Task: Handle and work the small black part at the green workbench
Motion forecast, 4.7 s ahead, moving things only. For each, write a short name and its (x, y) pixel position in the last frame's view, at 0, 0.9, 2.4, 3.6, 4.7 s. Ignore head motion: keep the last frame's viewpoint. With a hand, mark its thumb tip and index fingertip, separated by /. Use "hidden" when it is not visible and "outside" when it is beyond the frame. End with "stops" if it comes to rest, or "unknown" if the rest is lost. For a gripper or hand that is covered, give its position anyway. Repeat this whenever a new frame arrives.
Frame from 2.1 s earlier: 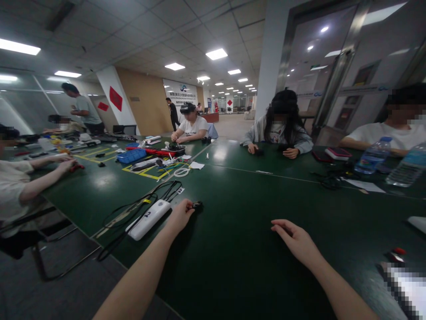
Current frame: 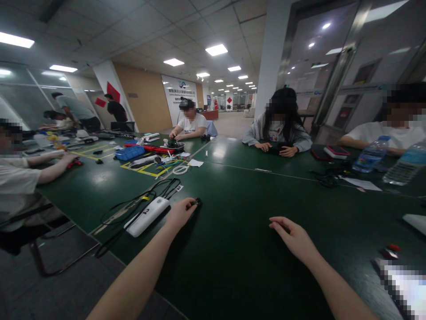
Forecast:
small black part: (198, 202) (197, 204) (198, 203) (192, 202) (261, 227)
left hand: (196, 206)/(196, 202) (197, 209)/(195, 205) (196, 208)/(195, 207) (192, 206)/(187, 200) (254, 231)/(257, 217)

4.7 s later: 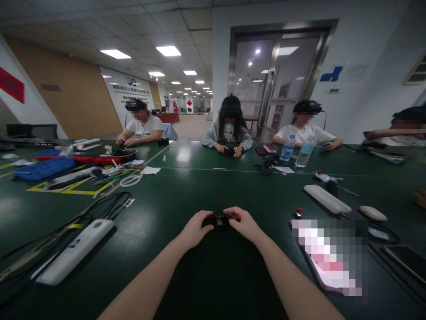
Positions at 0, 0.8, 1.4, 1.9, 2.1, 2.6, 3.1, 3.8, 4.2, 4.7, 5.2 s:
small black part: (216, 220) (214, 220) (214, 221) (214, 220) (214, 220) (214, 220) (212, 220) (192, 218) (145, 218) (147, 216) (148, 215)
tiny metallic insert: (220, 222) (221, 218) (243, 199) (245, 199) (244, 198) (228, 206) (217, 219) hidden hidden hidden hidden
left hand: (210, 226)/(213, 213) (211, 225)/(214, 214) (211, 226)/(214, 214) (211, 226)/(214, 213) (212, 226)/(215, 214) (212, 226)/(215, 212) (218, 225)/(219, 217) (188, 222)/(191, 217) (141, 221)/(142, 217) stops
right hand: (230, 221)/(224, 212) (223, 223)/(221, 217) (244, 200)/(243, 199) (246, 199)/(245, 199) (245, 200)/(244, 199) (229, 209)/(231, 204) (219, 221)/(217, 216) (232, 207)/(228, 206) stops

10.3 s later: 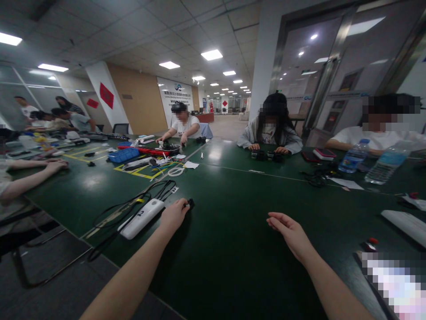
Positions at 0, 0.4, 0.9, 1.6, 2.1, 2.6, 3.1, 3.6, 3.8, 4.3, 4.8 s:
left hand: (189, 207)/(188, 206) (188, 208)/(186, 204) (183, 209)/(183, 201) (182, 209)/(180, 200) (183, 210)/(182, 200) (184, 209)/(185, 201) (185, 208)/(184, 204) (186, 208)/(186, 204) stops

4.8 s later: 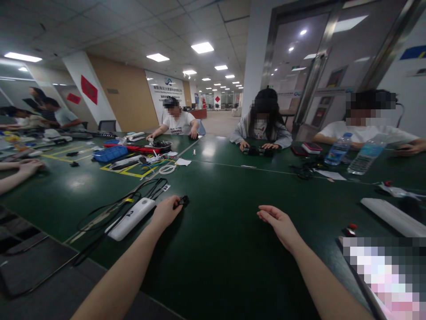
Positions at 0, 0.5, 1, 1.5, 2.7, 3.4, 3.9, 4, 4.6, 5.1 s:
left hand: (181, 206)/(180, 203) (182, 206)/(181, 202) (181, 206)/(184, 202) (184, 207)/(185, 203) (176, 206)/(182, 199) (175, 205)/(181, 200) (173, 204)/(180, 198) (172, 204)/(179, 198) (172, 204)/(177, 198) (178, 205)/(178, 201)

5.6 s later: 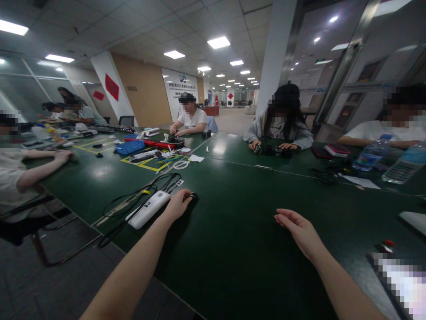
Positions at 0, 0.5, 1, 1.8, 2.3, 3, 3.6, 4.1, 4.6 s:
left hand: (191, 198)/(191, 196) (192, 199)/(192, 196) (192, 198)/(191, 197) (192, 201)/(193, 198) (186, 201)/(192, 193) (187, 199)/(187, 199) (191, 199)/(190, 196) (191, 200)/(190, 198) (186, 202)/(186, 187)

